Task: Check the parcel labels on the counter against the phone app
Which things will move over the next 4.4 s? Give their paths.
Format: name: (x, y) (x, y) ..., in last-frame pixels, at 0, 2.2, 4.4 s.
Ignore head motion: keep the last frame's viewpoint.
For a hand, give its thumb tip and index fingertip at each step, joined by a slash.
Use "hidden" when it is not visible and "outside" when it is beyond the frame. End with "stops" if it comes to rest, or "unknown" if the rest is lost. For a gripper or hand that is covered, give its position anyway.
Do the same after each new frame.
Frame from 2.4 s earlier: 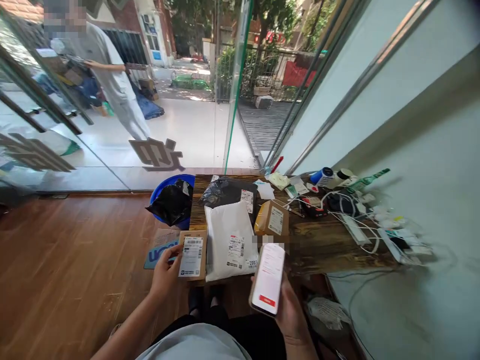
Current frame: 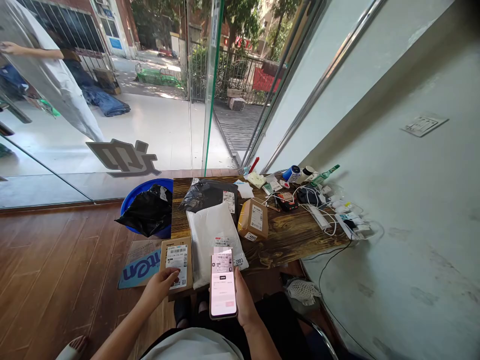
smartphone: (223, 283) (183, 290) (187, 281)
right hand: (236, 265)/(216, 271) (197, 272)/(195, 264) (208, 261)/(192, 258)

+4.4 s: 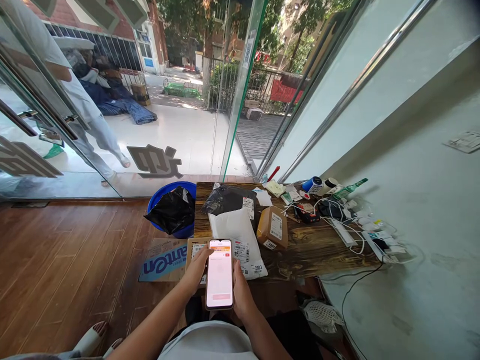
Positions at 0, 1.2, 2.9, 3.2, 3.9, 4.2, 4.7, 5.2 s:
smartphone: (221, 274) (221, 275) (283, 279) (294, 266) stops
right hand: (238, 259)/(219, 256) (238, 261)/(221, 257) (297, 271)/(286, 273) (302, 254)/(302, 261) (268, 232)/(284, 222) stops

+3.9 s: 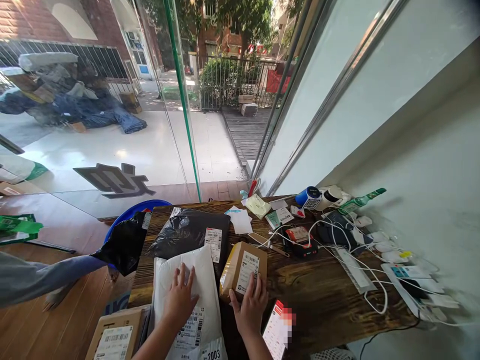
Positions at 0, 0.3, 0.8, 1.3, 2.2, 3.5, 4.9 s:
white mailer bag: (189, 305) (189, 305) (189, 305) (189, 305) (189, 305) (183, 312) (136, 346)
left hand: (192, 293)/(192, 268) (196, 286)/(194, 263) (210, 266)/(208, 245) (210, 267)/(215, 248) (225, 288)/(224, 268) outside/(175, 343) outside/(90, 338)
right hand: (231, 290)/(255, 273) (231, 290)/(254, 273) (230, 290)/(253, 273) (232, 289)/(254, 273) (232, 289)/(262, 277) (216, 353)/(222, 318) (184, 325)/(195, 331)

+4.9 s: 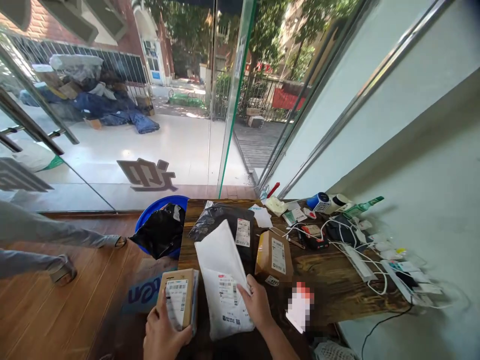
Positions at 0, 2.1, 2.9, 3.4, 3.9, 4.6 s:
flat brown cardboard box with label: (177, 301) (191, 249) (191, 249) hidden hidden hidden
white mailer bag: (224, 280) (213, 282) hidden hidden hidden hidden

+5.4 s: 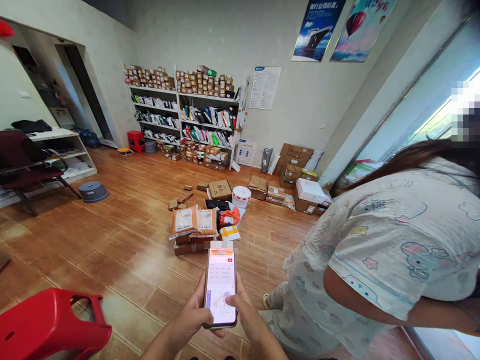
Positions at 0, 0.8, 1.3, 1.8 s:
smartphone: (221, 287) (226, 292) (223, 291) (193, 284)
left hand: (211, 321)/(210, 266) (212, 323)/(212, 270) (211, 323)/(208, 272) (178, 312)/(185, 267)
right hand: (227, 296)/(221, 269) (240, 275)/(229, 278) (226, 273)/(224, 271) (197, 271)/(195, 267)

